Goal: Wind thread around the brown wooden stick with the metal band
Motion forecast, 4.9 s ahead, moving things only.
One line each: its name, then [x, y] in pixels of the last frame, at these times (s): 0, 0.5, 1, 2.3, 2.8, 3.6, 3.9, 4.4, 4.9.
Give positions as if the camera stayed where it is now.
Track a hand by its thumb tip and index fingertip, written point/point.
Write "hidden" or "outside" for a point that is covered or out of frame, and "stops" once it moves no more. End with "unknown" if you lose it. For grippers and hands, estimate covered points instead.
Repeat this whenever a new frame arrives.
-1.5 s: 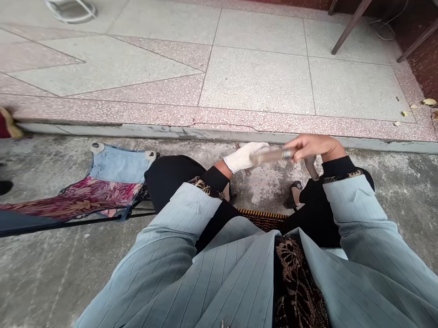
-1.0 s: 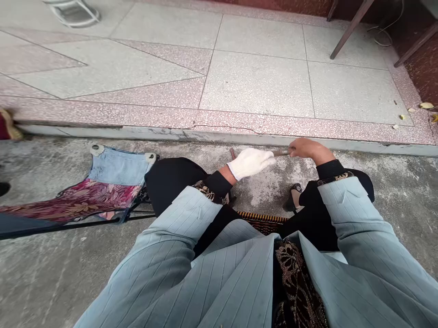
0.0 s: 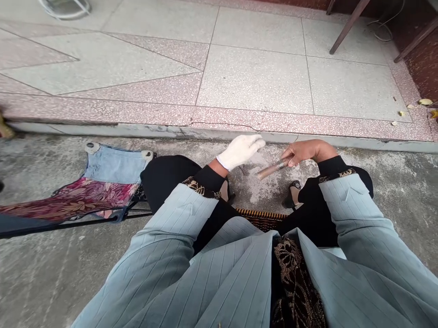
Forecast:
brown wooden stick with metal band: [283, 163] [291, 124] [284, 140] [282, 132] [277, 156] [284, 141] [280, 159] [290, 123] [282, 159]
left hand: [264, 142]/[262, 148] [276, 158]/[272, 160] [270, 146]/[266, 157] [273, 150]/[267, 160] [265, 148]/[260, 149] [274, 160]/[269, 163] [272, 156]/[268, 157] [275, 148]/[271, 159] [268, 148]/[265, 151]
right hand: [291, 169]/[286, 168] [289, 131]/[290, 130] [289, 150]/[282, 147] [284, 141]/[284, 141] [284, 161]/[283, 161] [288, 146]/[288, 145] [287, 162]/[287, 162] [294, 129]/[292, 133] [290, 163]/[288, 162]

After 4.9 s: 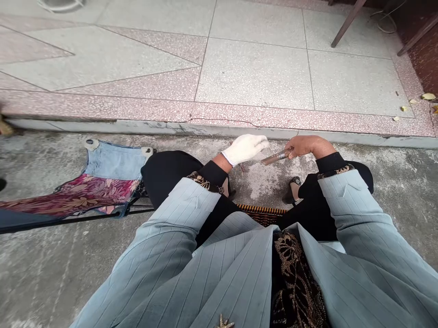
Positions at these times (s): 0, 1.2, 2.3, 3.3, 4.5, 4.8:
brown wooden stick with metal band: [281, 155] [280, 153] [284, 129] [281, 137] [281, 149] [287, 119]
left hand: [267, 143]/[265, 147] [267, 139]/[264, 148] [275, 154]/[270, 157] [271, 152]/[266, 151] [267, 142]/[267, 147] [277, 155]/[271, 159]
right hand: [290, 158]/[288, 157] [289, 159]/[278, 155] [287, 137]/[285, 134] [287, 142]/[284, 140] [290, 156]/[279, 153] [286, 126]/[285, 124]

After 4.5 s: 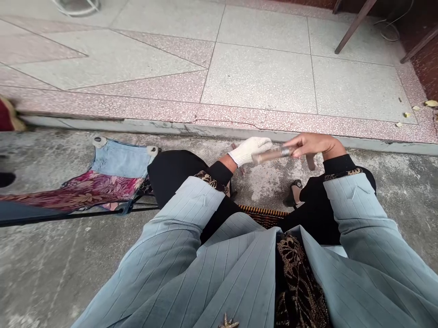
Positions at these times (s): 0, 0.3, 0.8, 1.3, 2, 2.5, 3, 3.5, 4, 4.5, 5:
brown wooden stick with metal band: [285, 151] [291, 122] [282, 158] [296, 118] [290, 136] [294, 121] [283, 167] [289, 130] [293, 132] [287, 134] [288, 149]
left hand: [271, 144]/[270, 149] [280, 157]/[275, 161] [272, 147]/[268, 147] [282, 152]/[278, 161] [274, 143]/[271, 152] [279, 155]/[276, 155] [273, 148]/[272, 151] [280, 158]/[275, 160] [273, 145]/[272, 151] [277, 155]/[273, 156] [276, 151]/[274, 158]
right hand: [294, 159]/[282, 155] [290, 129]/[289, 127] [290, 162]/[286, 160] [297, 128]/[295, 130] [296, 144]/[289, 142] [295, 129]/[297, 130] [291, 169]/[288, 163] [292, 137]/[295, 138] [297, 144]/[293, 144] [292, 141]/[292, 139] [294, 156]/[288, 154]

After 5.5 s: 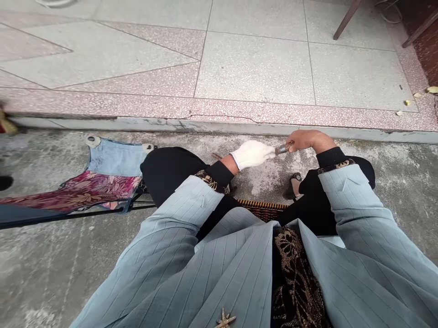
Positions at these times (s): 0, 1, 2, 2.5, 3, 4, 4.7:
brown wooden stick with metal band: [281, 149] [283, 139] [288, 117] [286, 117] [282, 155] [281, 158] [286, 122]
left hand: [273, 155]/[269, 155] [279, 156]/[271, 157] [279, 154]/[271, 158] [279, 154]/[271, 158] [269, 141]/[265, 147] [271, 140]/[266, 148] [279, 151]/[273, 157]
right hand: [290, 152]/[289, 151] [286, 146]/[287, 143] [287, 124]/[291, 125] [289, 125]/[289, 125] [291, 158]/[287, 156] [287, 156]/[284, 153] [290, 130]/[290, 128]

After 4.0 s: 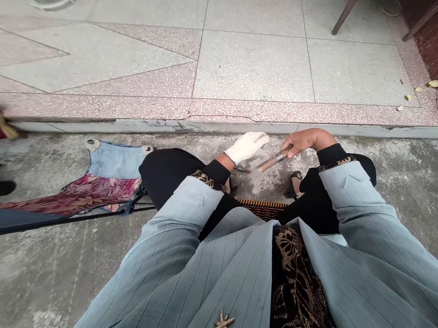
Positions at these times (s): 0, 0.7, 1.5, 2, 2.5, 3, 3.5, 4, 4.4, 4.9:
brown wooden stick with metal band: [280, 157] [284, 120] [286, 113] [279, 157] [291, 108] [281, 140] [282, 130] [281, 146] [285, 113] [284, 133]
left hand: [270, 138]/[265, 147] [278, 150]/[272, 156] [277, 149]/[271, 155] [270, 145]/[267, 149] [274, 147]/[269, 152] [269, 145]/[264, 146] [268, 133]/[265, 145] [272, 146]/[266, 151] [269, 136]/[268, 148] [275, 151]/[268, 151]
right hand: [286, 154]/[283, 151] [289, 128]/[289, 127] [287, 122]/[289, 124] [288, 158]/[285, 154] [289, 115]/[293, 117] [288, 146]/[286, 143] [289, 139]/[283, 137] [289, 149]/[287, 148] [290, 123]/[286, 123] [289, 140]/[289, 138]

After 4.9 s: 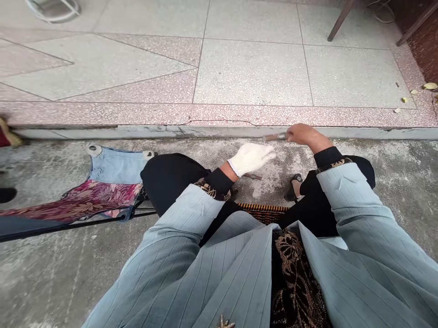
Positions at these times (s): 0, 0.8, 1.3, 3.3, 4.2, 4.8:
brown wooden stick with metal band: [283, 137] [282, 124] [284, 161] [281, 123] [288, 118] [276, 168]
right hand: [289, 143]/[288, 141] [283, 132]/[285, 131] [294, 167]/[280, 163] [284, 132]/[285, 133] [288, 127]/[287, 129] [286, 170]/[281, 169]

